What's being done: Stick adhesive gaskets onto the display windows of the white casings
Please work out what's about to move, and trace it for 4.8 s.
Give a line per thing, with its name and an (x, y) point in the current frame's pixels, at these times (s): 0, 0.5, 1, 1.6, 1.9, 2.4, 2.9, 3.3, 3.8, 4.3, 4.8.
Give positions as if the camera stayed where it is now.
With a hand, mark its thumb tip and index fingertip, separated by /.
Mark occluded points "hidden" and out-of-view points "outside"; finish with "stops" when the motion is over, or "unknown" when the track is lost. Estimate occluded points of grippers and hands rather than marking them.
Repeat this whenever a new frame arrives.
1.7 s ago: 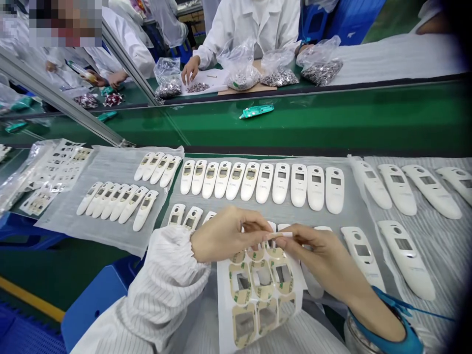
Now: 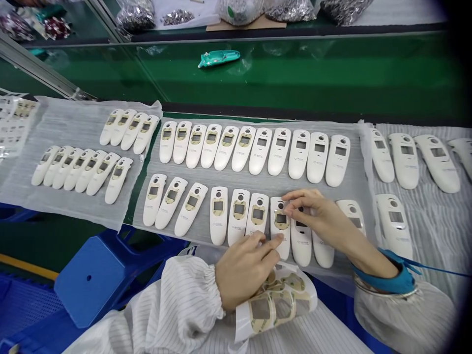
white backing sheet of adhesive gaskets: (277, 303) (277, 301) (277, 300) (276, 297) (278, 293) (281, 279) (288, 270) (289, 272) (283, 285) (294, 317) (295, 309)
tan adhesive gasket: hidden hidden hidden hidden hidden hidden hidden (304, 236) (298, 253) (308, 219) (304, 222)
left hand: (269, 262)/(272, 260) (270, 260)/(272, 259) (269, 258)/(269, 258) (269, 255)/(268, 254) (268, 251)/(269, 249) (277, 236)/(279, 237) (300, 228)/(300, 230) (311, 216)/(307, 237) (300, 236)/(299, 244) (301, 265)/(297, 267) (296, 263)/(293, 264)
right hand: (284, 209)/(286, 216) (285, 209)/(285, 216) (285, 210)/(285, 216) (291, 219)/(286, 211) (300, 224)/(289, 211) (301, 229)/(292, 209) (314, 236)/(313, 216) (319, 232)/(310, 226) (307, 255)/(302, 258) (325, 211)/(323, 220) (311, 212)/(309, 217)

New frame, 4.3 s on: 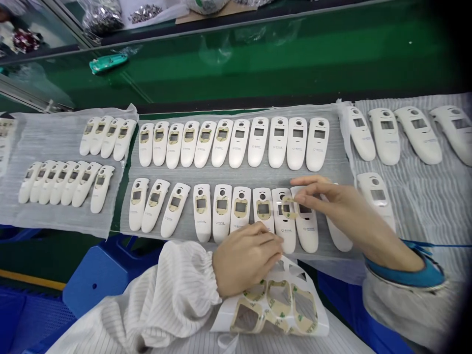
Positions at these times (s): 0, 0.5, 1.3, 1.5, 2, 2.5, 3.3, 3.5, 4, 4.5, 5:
white backing sheet of adhesive gaskets: (273, 305) (277, 297) (278, 296) (278, 296) (280, 295) (281, 293) (279, 278) (272, 268) (281, 252) (292, 252) (288, 264)
tan adhesive gasket: hidden hidden hidden hidden hidden hidden hidden hidden (300, 216) (300, 214) (304, 246)
left hand: (280, 253)/(278, 255) (277, 252)/(276, 253) (279, 250)/(278, 251) (279, 250)/(277, 251) (279, 248)/(276, 249) (281, 247)/(278, 247) (275, 230)/(274, 229) (278, 217)/(279, 219) (293, 213)/(272, 222) (295, 201)/(280, 221) (284, 210)/(278, 230)
right hand: (299, 197)/(300, 207) (289, 200)/(290, 205) (290, 201)/(290, 207) (289, 201)/(289, 207) (289, 200)/(289, 205) (293, 206)/(287, 205) (300, 211)/(290, 204) (285, 248)/(282, 207) (304, 221)/(306, 208) (313, 210)/(314, 202) (318, 248)/(320, 249)

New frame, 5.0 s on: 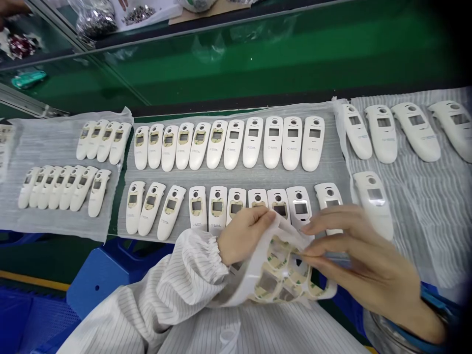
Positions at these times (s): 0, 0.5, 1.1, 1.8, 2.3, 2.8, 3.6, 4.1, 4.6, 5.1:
white backing sheet of adhesive gaskets: (280, 267) (298, 294) (302, 293) (306, 291) (306, 288) (307, 285) (305, 271) (261, 233) (249, 235) (262, 239)
tan adhesive gasket: (295, 250) (305, 211) (303, 210) (303, 209) (302, 209) (302, 208) (302, 208) hidden hidden hidden
left hand: (277, 212)/(272, 233) (294, 249)/(296, 255) (297, 249)/(300, 254) (298, 247)/(300, 253) (300, 245)/(300, 250) (299, 242)/(298, 245) (288, 226)/(290, 226) (236, 182)/(238, 199) (256, 202)/(250, 201) (275, 205)/(280, 210)
right hand: (309, 251)/(310, 252) (313, 199)/(313, 206) (309, 200)/(309, 207) (308, 201)/(310, 207) (307, 200)/(309, 207) (306, 200)/(307, 206) (317, 211)/(310, 201) (289, 240)/(294, 194) (267, 219)/(275, 177) (283, 215)/(289, 232)

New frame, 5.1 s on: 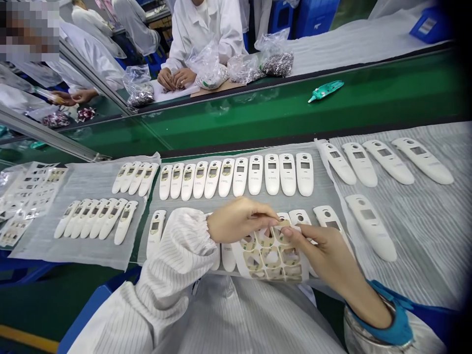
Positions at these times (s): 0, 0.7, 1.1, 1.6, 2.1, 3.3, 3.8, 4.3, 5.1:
white backing sheet of adhesive gaskets: (271, 254) (274, 258) (298, 283) (336, 273) (335, 274) (311, 289) (309, 289) (310, 289) (312, 278)
tan adhesive gasket: (283, 231) (290, 243) (336, 209) (365, 214) (360, 219) (329, 229) stops
white thermometer casing: (332, 229) (332, 229) (332, 229) (342, 232) (336, 231) (330, 238) stops
left hand: (278, 223)/(283, 228) (284, 225)/(283, 240) (304, 262)/(292, 267) (343, 251)/(330, 249) (335, 253)/(327, 248) (323, 273)/(320, 275) (322, 274)/(319, 275) (322, 275)/(319, 276) (325, 265)/(319, 265)
right hand: (286, 232)/(294, 249) (304, 250)/(296, 251) (354, 219)/(348, 211) (367, 247)/(379, 223) (358, 251)/(371, 228) (338, 220)/(337, 227) (336, 220)/(335, 227) stops

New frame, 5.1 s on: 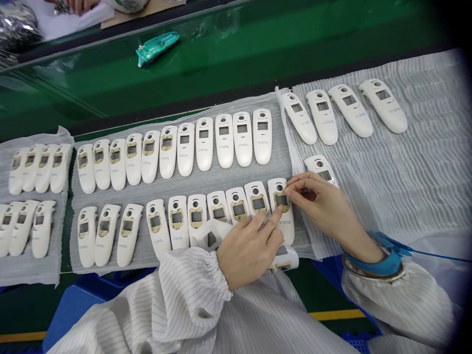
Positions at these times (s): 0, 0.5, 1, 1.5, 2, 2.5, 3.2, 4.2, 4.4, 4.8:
white backing sheet of adhesive gaskets: (262, 255) (259, 242) (254, 243) (257, 249) (222, 258) (204, 239) (213, 225) (205, 203) (190, 213) (152, 241)
left hand: (275, 239)/(270, 238) (276, 226)/(270, 225) (277, 225)/(273, 221) (276, 232)/(274, 225) (232, 207)/(227, 217) (184, 194)/(189, 192) (202, 167)/(208, 182) (189, 154)/(179, 152) (183, 158)/(184, 171) (131, 170)/(137, 143)
right hand: (286, 190)/(287, 195) (289, 194)/(285, 195) (302, 200)/(296, 186) (292, 210)/(286, 207) (244, 243)/(242, 201) (210, 204)/(214, 186) (210, 179)/(202, 175) (224, 145)/(234, 136) (199, 181)/(205, 116) (183, 181)/(184, 186)

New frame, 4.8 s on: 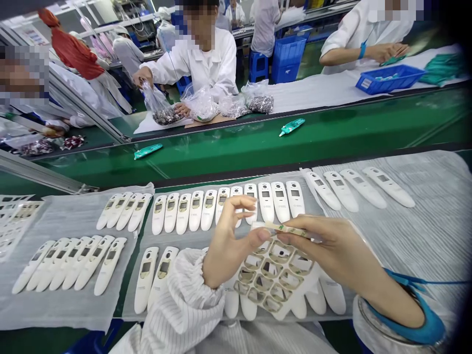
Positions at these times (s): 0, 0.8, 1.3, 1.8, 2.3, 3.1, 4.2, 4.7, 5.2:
white backing sheet of adhesive gaskets: (274, 270) (280, 264) (275, 267) (276, 271) (278, 277) (266, 284) (255, 268) (238, 267) (235, 257)
tan adhesive gasket: hidden hidden hidden hidden hidden hidden (260, 224) (244, 202) (235, 196)
left hand: (272, 228)/(263, 213) (279, 237)/(287, 230) (277, 242)/(288, 234) (281, 243)/(290, 236) (282, 241)/(290, 237) (274, 240)/(277, 245) (259, 233)/(264, 235) (239, 230)/(242, 234) (232, 223)/(235, 225)
right hand: (283, 235)/(280, 238) (294, 236)/(294, 225) (298, 236)/(297, 238) (297, 240)/(295, 239) (295, 241)/(288, 236) (308, 258)/(301, 261) (272, 203)/(270, 200) (248, 196)/(252, 203) (238, 190)/(241, 196)

